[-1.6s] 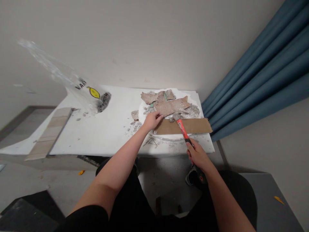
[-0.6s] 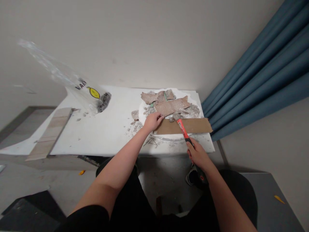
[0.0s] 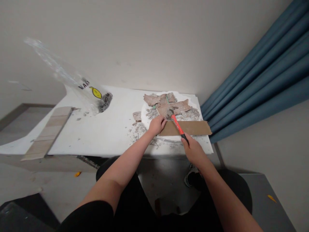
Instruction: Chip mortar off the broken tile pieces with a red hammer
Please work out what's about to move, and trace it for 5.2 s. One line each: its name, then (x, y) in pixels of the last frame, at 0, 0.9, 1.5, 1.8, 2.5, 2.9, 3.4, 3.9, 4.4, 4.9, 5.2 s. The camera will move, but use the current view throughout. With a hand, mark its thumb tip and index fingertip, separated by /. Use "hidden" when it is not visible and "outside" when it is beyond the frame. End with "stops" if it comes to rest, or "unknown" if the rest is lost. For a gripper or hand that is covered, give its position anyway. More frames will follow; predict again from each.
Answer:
red and black claw hammer: (182, 134) (181, 135) (184, 136) (182, 136) (181, 136) (183, 139) (183, 139) (187, 137) (187, 138) (187, 138) (188, 133)
left hand: (166, 121)/(165, 123) (166, 121)/(165, 123) (166, 122)/(165, 124) (167, 126)/(163, 121) (146, 133)/(144, 131) (151, 144)/(149, 142) (142, 132)/(141, 131) (167, 120)/(166, 120) (166, 119)/(164, 122) stops
right hand: (184, 139)/(181, 133) (182, 140)/(181, 135) (183, 141)/(181, 136) (180, 142)/(179, 136) (180, 141)/(179, 137) (184, 145)/(181, 140) (184, 144)/(181, 139) (188, 142)/(186, 137) (188, 143)/(186, 137) (188, 143)/(186, 137) (188, 139)/(185, 133)

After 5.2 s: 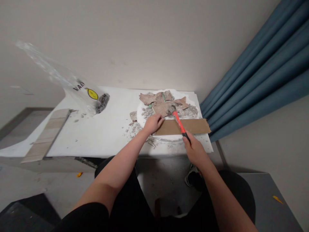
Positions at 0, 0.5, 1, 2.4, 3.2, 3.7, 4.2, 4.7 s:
left hand: (163, 119)/(161, 121) (163, 120)/(161, 121) (163, 120)/(161, 122) (142, 130)/(139, 128) (142, 136)/(140, 137) (157, 118)/(155, 116) (162, 115)/(162, 111) (163, 118)/(164, 117)

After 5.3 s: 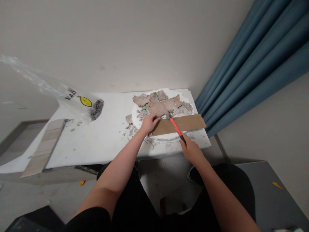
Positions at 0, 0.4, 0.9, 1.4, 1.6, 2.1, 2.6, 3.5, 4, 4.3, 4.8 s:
red and black claw hammer: (181, 135) (180, 135) (178, 131) (174, 132) (174, 132) (174, 132) (176, 131) (180, 135) stops
left hand: (160, 119)/(159, 120) (159, 119)/(158, 120) (159, 119)/(159, 118) (160, 120)/(157, 113) (160, 120)/(157, 113) (160, 121)/(157, 114) (158, 121)/(154, 110) (142, 138)/(140, 138) (145, 141)/(145, 141) (139, 139)/(141, 138) (145, 142)/(145, 143)
right hand: (181, 141)/(181, 134) (181, 141)/(181, 134) (179, 137)/(178, 129) (175, 137)/(174, 129) (175, 136)/(175, 129) (175, 137)/(174, 129) (175, 138)/(174, 129) (181, 140)/(179, 134) stops

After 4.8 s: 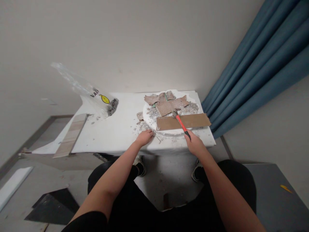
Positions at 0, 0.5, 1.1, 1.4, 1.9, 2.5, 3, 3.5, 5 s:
red and black claw hammer: (185, 131) (186, 131) (185, 131) (186, 131) (186, 130) (183, 127) (183, 125) (182, 127) (189, 112)
left hand: (152, 137)/(153, 138) (145, 125)/(145, 126) (167, 115)/(167, 117) (168, 115)/(167, 117) (168, 116)/(168, 115) (169, 117)/(167, 109) (169, 117)/(167, 109) (164, 118)/(164, 108) (162, 132)/(160, 117)

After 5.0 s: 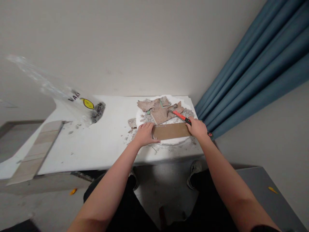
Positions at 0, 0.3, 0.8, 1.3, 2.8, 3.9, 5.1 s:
left hand: (160, 142)/(156, 126) (181, 174)/(183, 162) (186, 182)/(188, 173) (187, 176)/(188, 172) (185, 176)/(184, 169) stops
right hand: (187, 124)/(189, 119) (186, 123)/(187, 122) (166, 126)/(166, 127) (167, 127)/(166, 127) (167, 127)/(167, 127) (166, 125)/(165, 127) (168, 121)/(167, 123)

